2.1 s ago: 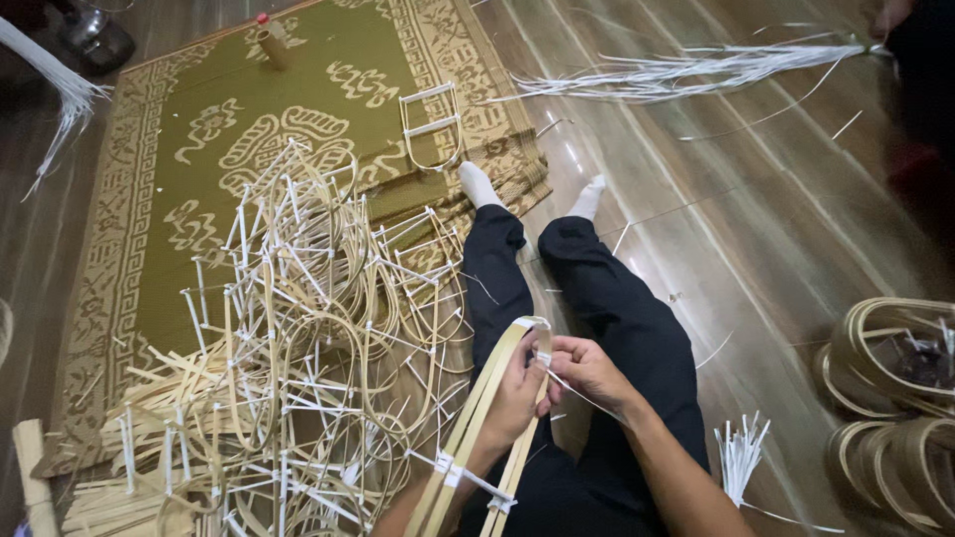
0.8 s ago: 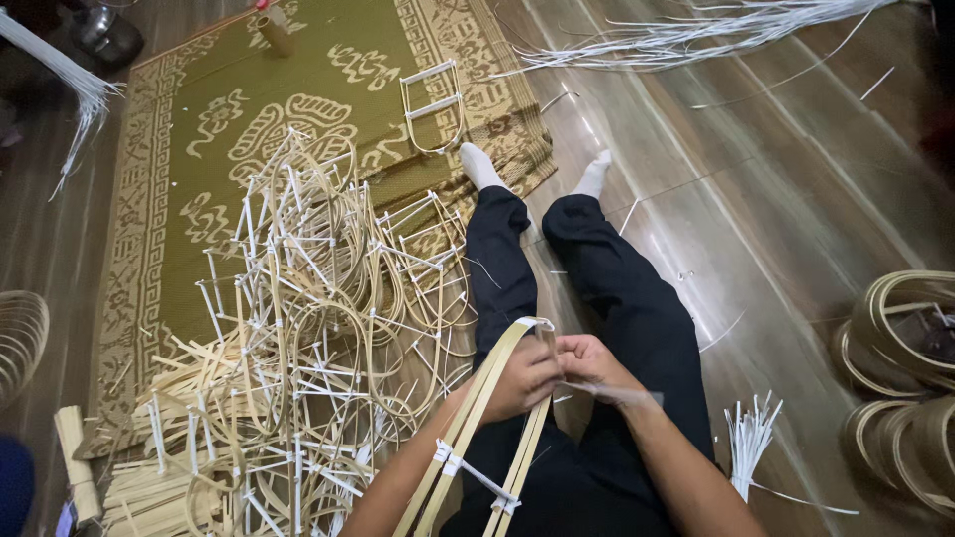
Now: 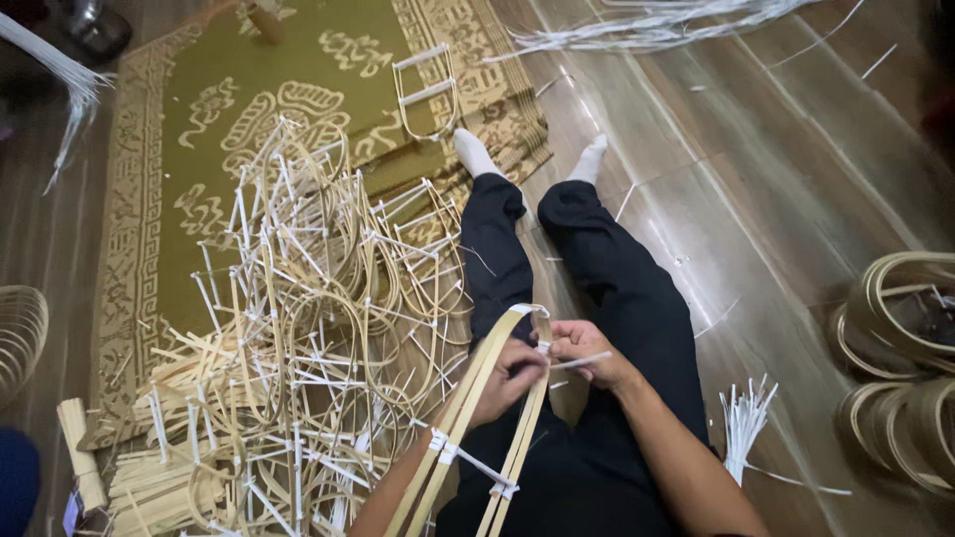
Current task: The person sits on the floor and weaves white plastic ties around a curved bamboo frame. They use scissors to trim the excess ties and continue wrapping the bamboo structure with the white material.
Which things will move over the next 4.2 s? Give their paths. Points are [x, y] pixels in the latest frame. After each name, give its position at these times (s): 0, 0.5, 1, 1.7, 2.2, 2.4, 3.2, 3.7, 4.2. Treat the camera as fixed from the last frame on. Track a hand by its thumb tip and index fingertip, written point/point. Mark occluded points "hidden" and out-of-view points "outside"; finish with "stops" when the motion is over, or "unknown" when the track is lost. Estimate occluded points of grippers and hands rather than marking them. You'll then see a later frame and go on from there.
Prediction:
double U-shaped bamboo frame with white bindings: [482, 421] [465, 450] [463, 445] [461, 442] [459, 441] [459, 447] [459, 451] [461, 458] [456, 437]
white plastic tie: [575, 362] [520, 364] [525, 359] [525, 357] [524, 357] [513, 382] [486, 307] [518, 370] [483, 304]
left hand: [538, 377]/[539, 366] [508, 371]/[507, 365] [525, 370]/[522, 362] [526, 368]/[522, 360] [524, 363]/[520, 358] [517, 348]/[512, 336] [444, 316]/[445, 313] [508, 359]/[506, 351] [504, 376]/[517, 380]
right hand: [552, 348]/[537, 341] [538, 359]/[522, 348] [535, 354]/[521, 346] [533, 359]/[518, 347] [530, 359]/[514, 340] [532, 365]/[518, 343] [532, 360]/[518, 336] [528, 367]/[516, 333] [526, 350]/[517, 316]

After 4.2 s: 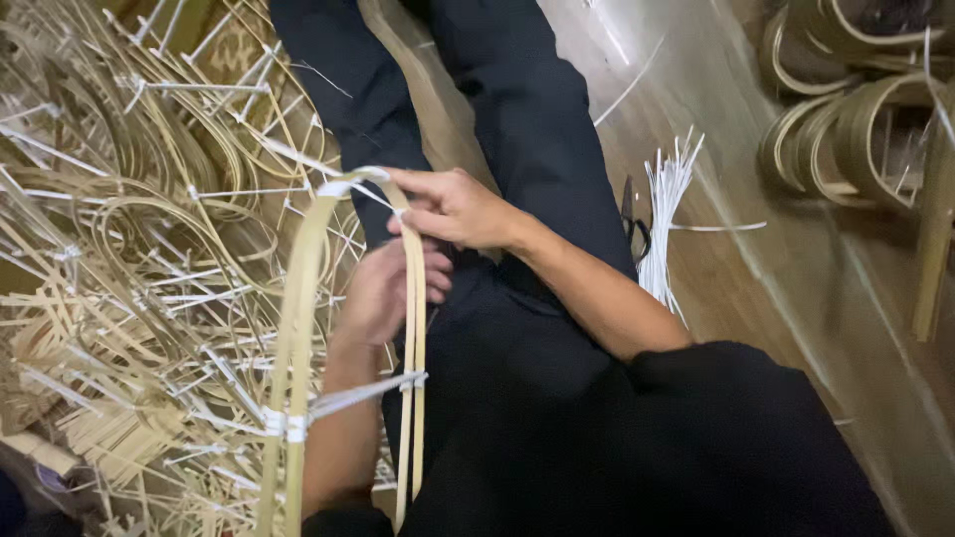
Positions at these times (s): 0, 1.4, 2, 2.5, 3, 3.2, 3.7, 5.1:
double U-shaped bamboo frame with white bindings: [351, 351] [324, 181] [278, 291] [346, 336] [248, 205] outside hidden hidden
white plastic tie: [313, 164] [436, 180] [330, 171] [396, 217] hidden hidden hidden hidden
black scissors: [634, 227] [637, 201] [533, 210] [352, 368] [557, 229] [618, 144] hidden hidden
left hand: [392, 238]/[411, 234] [333, 248]/[348, 236] [198, 338]/[212, 284] [238, 349]/[243, 284] [304, 258]/[306, 239] [46, 45]/outside [329, 211]/[320, 200] [339, 194]/[334, 190]
right hand: [402, 208]/[373, 161] [625, 227]/[637, 230] [524, 221]/[536, 203] [361, 325]/[371, 291] [497, 225]/[520, 240] [583, 159]/[590, 200] [611, 183]/[621, 204] [601, 234]/[607, 251]

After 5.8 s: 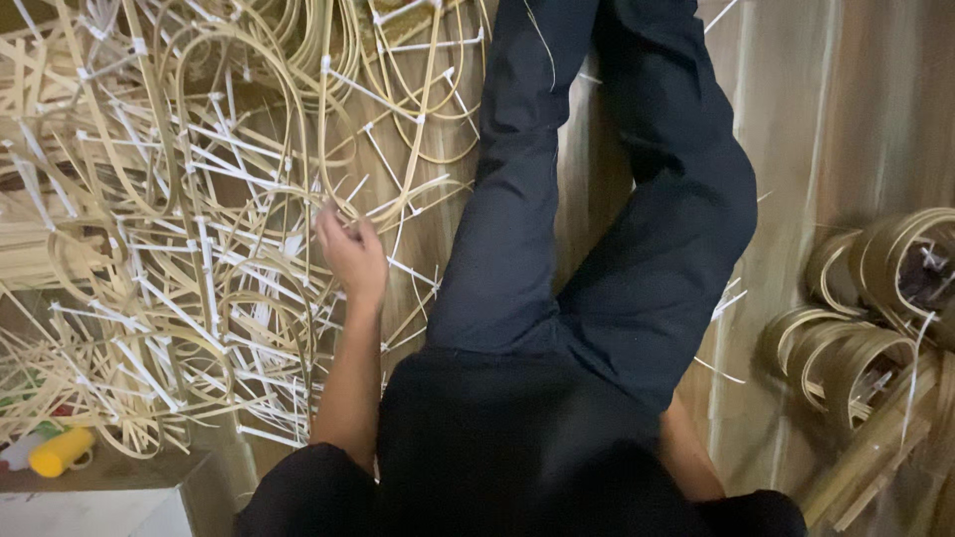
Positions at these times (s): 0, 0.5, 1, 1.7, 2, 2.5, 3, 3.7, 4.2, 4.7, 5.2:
U-shaped bamboo frame with white crossbars: [376, 97] [398, 103] [372, 130] [380, 125] [392, 131] [453, 152] [530, 192] [549, 221] [565, 219] [547, 223] [509, 192]
left hand: [362, 222]/[328, 201] [384, 223]/[377, 219] [383, 281]/[373, 278] [398, 290]/[388, 281] [404, 297]/[394, 286] [433, 306]/[426, 292] [491, 315]/[462, 274] [493, 246]/[452, 185] [514, 282]/[502, 232] [536, 275]/[500, 217] [630, 273]/[660, 230]
right hand: [631, 301]/[624, 310] [642, 289]/[633, 295] [714, 290]/[695, 289] [735, 298]/[735, 292] [750, 292]/[754, 284] [683, 276]/[698, 236] [612, 275]/[584, 260] [688, 296]/[650, 299] [686, 287]/[649, 284] [656, 292]/[623, 283] [641, 295]/[607, 301]

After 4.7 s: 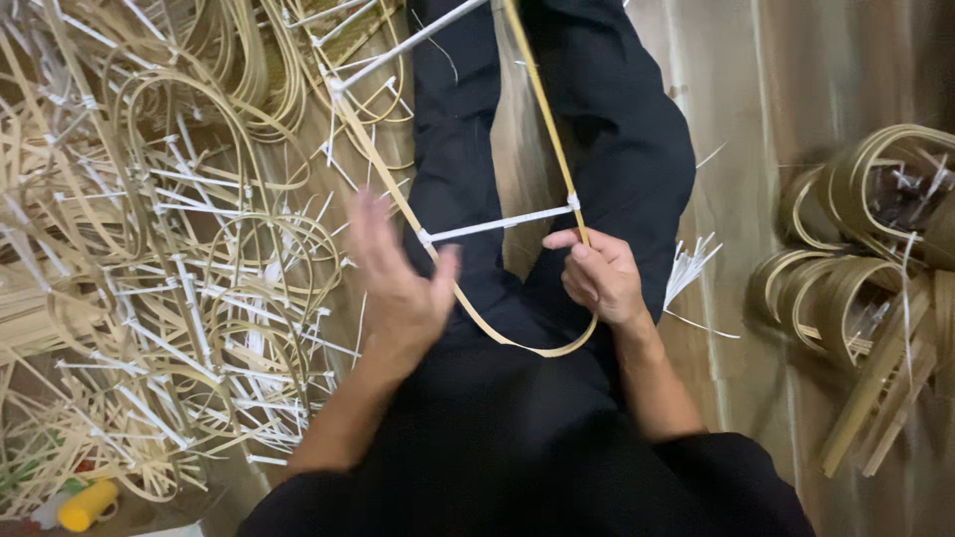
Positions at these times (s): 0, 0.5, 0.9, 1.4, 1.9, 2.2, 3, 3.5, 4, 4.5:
U-shaped bamboo frame with white crossbars: [485, 201] [444, 177] [441, 179] [471, 165] [590, 127] [621, 106] [543, 28] [556, 29] [560, 50] [558, 115]
left hand: [452, 248]/[394, 196] [543, 229]/[556, 181] [539, 229]/[556, 178] [537, 237]/[551, 173] [560, 327]/[563, 309] [509, 213]/[512, 213] outside outside outside [568, 173]/[590, 148]
right hand: [581, 245]/[551, 243] [565, 250]/[538, 262] [562, 250]/[535, 264] [585, 240]/[552, 247] [655, 194]/[616, 186] [721, 199]/[696, 171] [621, 315]/[619, 309] [622, 340]/[620, 334] [628, 333]/[625, 328] [637, 328]/[634, 325]

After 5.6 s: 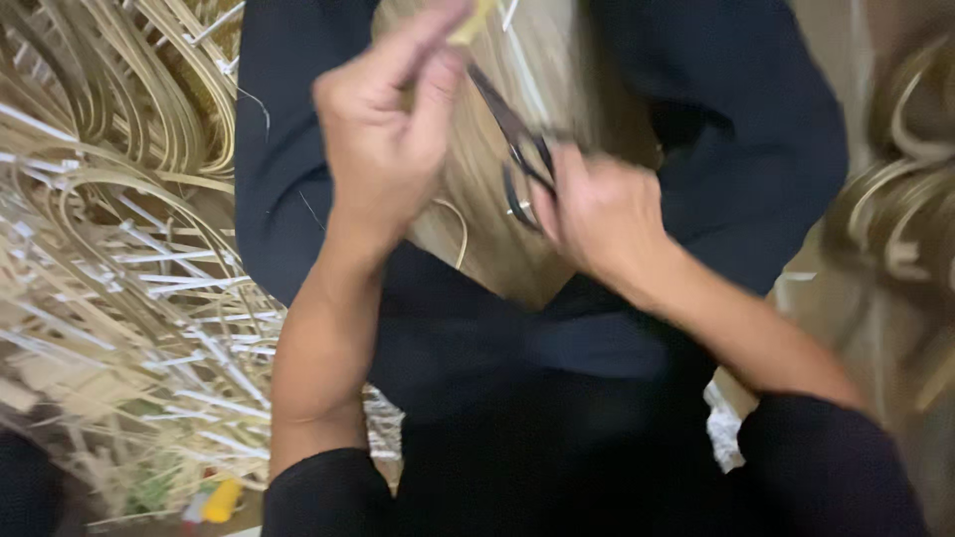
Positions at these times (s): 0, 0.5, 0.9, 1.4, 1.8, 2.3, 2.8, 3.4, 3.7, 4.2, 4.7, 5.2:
black scissors: [519, 146] [526, 49] [520, 35] [514, 20] [594, 216] [739, 258] [712, 266] [754, 240] [821, 218] [795, 238] hidden hidden
U-shaped bamboo frame with white crossbars: [470, 22] [443, 53] [442, 55] [446, 44] [484, 125] [503, 190] [499, 188] [425, 91] [402, 89] [401, 87] [492, 201] [490, 178]
left hand: [454, 44]/outside [408, 16]/[410, 5] [375, 11]/outside [381, 11]/outside [478, 228]/[481, 226] [556, 332]/[549, 328] [555, 335]/[548, 330] [352, 53]/[354, 28] [296, 30]/[295, 4] [353, 105]/[359, 97] [498, 283]/[506, 254] [559, 341]/[552, 322]
right hand: [539, 188]/[560, 159] [543, 56]/[563, 28] unknown

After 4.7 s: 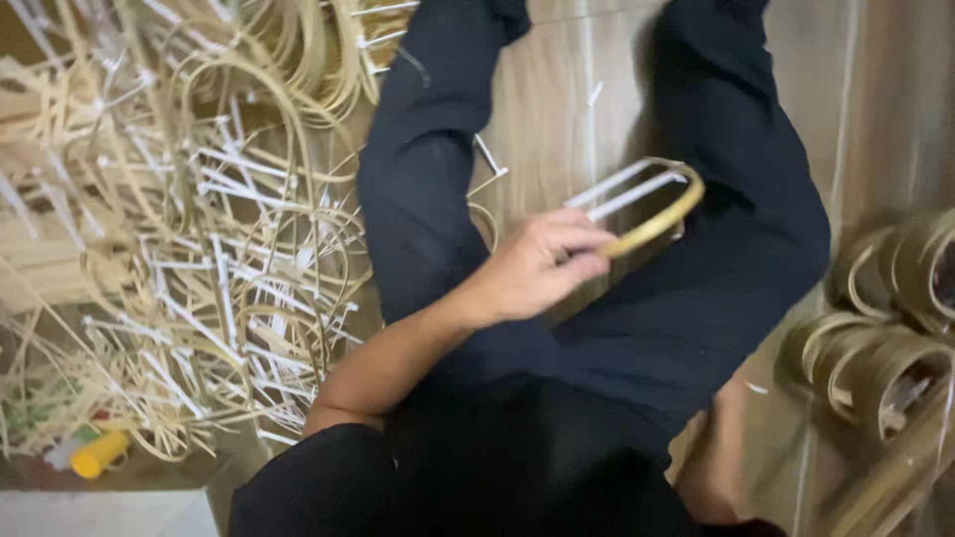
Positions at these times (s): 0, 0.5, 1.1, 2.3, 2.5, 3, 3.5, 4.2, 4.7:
U-shaped bamboo frame with white crossbars: [634, 201] [630, 186] [671, 171] [629, 213] [625, 214] [687, 227] [651, 222] [659, 240] [693, 176]
U-shaped bamboo frame with white crossbars: hidden hidden hidden [100, 212] [213, 170] [647, 231] [631, 224] [644, 258] [664, 233]
left hand: [603, 268]/[620, 249] [624, 338]/[627, 320] [319, 121]/[272, 107] [83, 323]/[83, 329] [294, 368]/[270, 357] [607, 283]/[613, 271] [613, 287]/[617, 274] [626, 236]/[639, 211] [640, 185]/[635, 195]
right hand: [763, 326]/[764, 319] [666, 294]/[661, 262] [620, 300]/[616, 275] [611, 298]/[606, 263] [627, 311]/[627, 263] [640, 262]/[636, 220] [645, 260]/[624, 250] [719, 232]/[728, 214] [721, 208]/[737, 190]

